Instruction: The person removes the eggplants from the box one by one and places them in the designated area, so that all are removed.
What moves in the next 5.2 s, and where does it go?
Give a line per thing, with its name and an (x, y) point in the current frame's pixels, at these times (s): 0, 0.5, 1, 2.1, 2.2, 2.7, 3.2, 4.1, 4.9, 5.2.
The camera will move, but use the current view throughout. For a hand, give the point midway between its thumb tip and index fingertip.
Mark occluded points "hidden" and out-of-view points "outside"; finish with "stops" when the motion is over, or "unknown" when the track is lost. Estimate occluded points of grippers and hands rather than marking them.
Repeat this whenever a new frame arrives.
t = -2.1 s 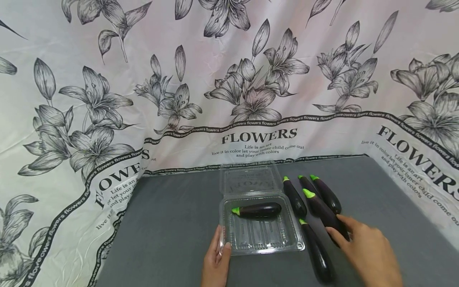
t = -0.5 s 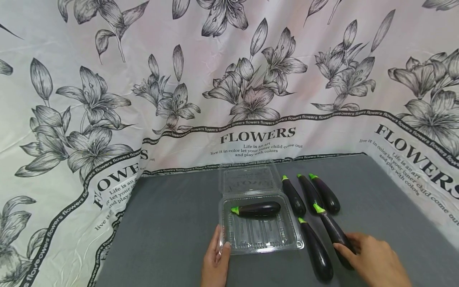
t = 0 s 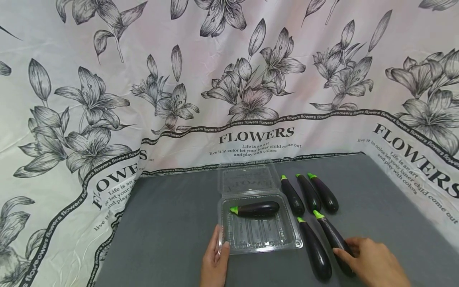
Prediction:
right hand: (340, 248) (342, 254) (342, 254) (341, 252) (341, 251) (340, 255) (338, 236) (282, 215) (260, 213) (261, 212)

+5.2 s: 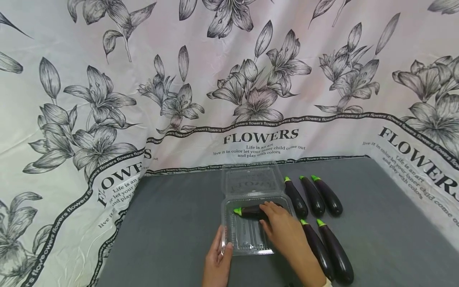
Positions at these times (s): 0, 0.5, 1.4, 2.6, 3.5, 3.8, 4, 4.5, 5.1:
dark purple eggplant with green stem: (259, 212) (259, 212) (259, 213) (257, 215) (263, 217) (269, 217) (272, 216) (281, 218) (289, 217)
right hand: (264, 213) (265, 211) (267, 211) (263, 216) (270, 219) (276, 220) (279, 220) (288, 222) (296, 223)

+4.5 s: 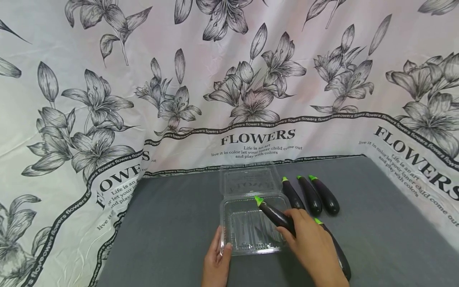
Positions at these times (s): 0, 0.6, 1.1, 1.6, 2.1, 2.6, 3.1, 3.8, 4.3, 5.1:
dark purple eggplant with green stem: (278, 217) (286, 217) (291, 217) (300, 217) (310, 217) (322, 217) (333, 220) (347, 225) (353, 231) (357, 240)
right hand: (285, 221) (293, 222) (298, 223) (306, 223) (316, 222) (326, 222) (335, 224) (348, 230) (355, 237) (360, 250)

